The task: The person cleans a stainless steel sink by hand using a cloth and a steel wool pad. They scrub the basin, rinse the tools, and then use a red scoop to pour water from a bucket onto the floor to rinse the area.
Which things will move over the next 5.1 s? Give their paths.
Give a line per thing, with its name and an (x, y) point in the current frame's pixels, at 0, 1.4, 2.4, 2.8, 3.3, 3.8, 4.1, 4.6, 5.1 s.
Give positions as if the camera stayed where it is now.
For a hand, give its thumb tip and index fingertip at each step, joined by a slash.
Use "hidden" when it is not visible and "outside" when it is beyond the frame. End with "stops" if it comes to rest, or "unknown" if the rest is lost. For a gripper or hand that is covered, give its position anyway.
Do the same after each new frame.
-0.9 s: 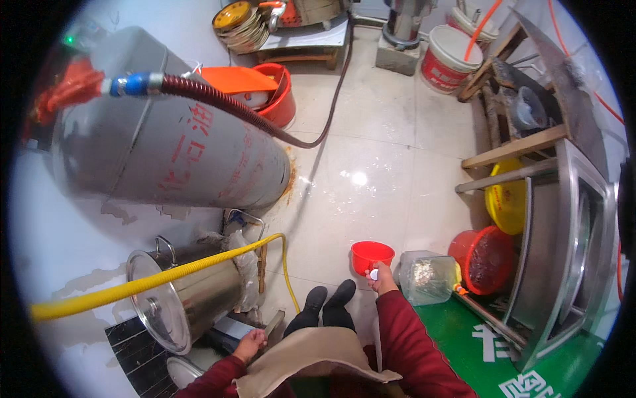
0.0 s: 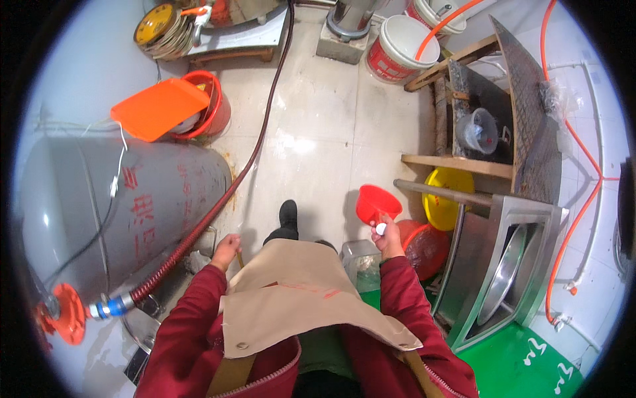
red plastic water scoop: (378, 207) (401, 43) (312, 122) (257, 136) (306, 103) (257, 149) (316, 112) (387, 135) (403, 140)
dark red ribbed gas hose: (241, 176) (241, 176) (240, 121) (178, 72) (189, 74) (212, 82) (228, 82) (255, 96) (269, 116)
left hand: (238, 239)/(240, 240) (275, 234)/(266, 233) (237, 111)/(234, 107) (184, 69)/(179, 69) (183, 79)/(179, 79) (194, 95)/(190, 96) (208, 96)/(206, 96) (219, 119)/(217, 119) (238, 156)/(232, 155)
right hand: (383, 216)/(379, 215) (413, 58)/(412, 60) (331, 168)/(331, 161) (264, 147)/(263, 147) (305, 140)/(312, 132) (269, 151)/(267, 154) (327, 125)/(323, 126) (385, 165)/(383, 162) (405, 159)/(403, 160)

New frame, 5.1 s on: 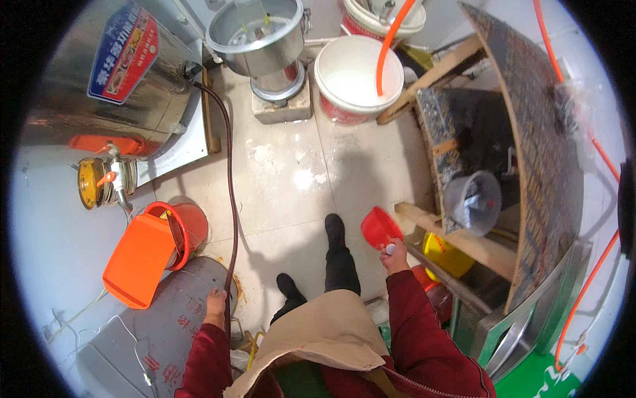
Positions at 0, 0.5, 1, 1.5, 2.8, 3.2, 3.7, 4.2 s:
red plastic water scoop: (381, 230) (367, 70) (326, 87) (326, 87) hidden hidden hidden hidden
dark red ribbed gas hose: (236, 237) (217, 274) stops
left hand: (222, 291)/(218, 288) (264, 322)/(262, 315) (297, 366)/(297, 360) (280, 330)/(279, 325) (334, 325)/(330, 324) (346, 292)/(341, 296) (352, 314)/(351, 311) (353, 368)/(350, 363)
right hand: (391, 238)/(389, 239) (405, 129)/(388, 128) (372, 183)/(367, 180) (327, 113)/(319, 110) unknown

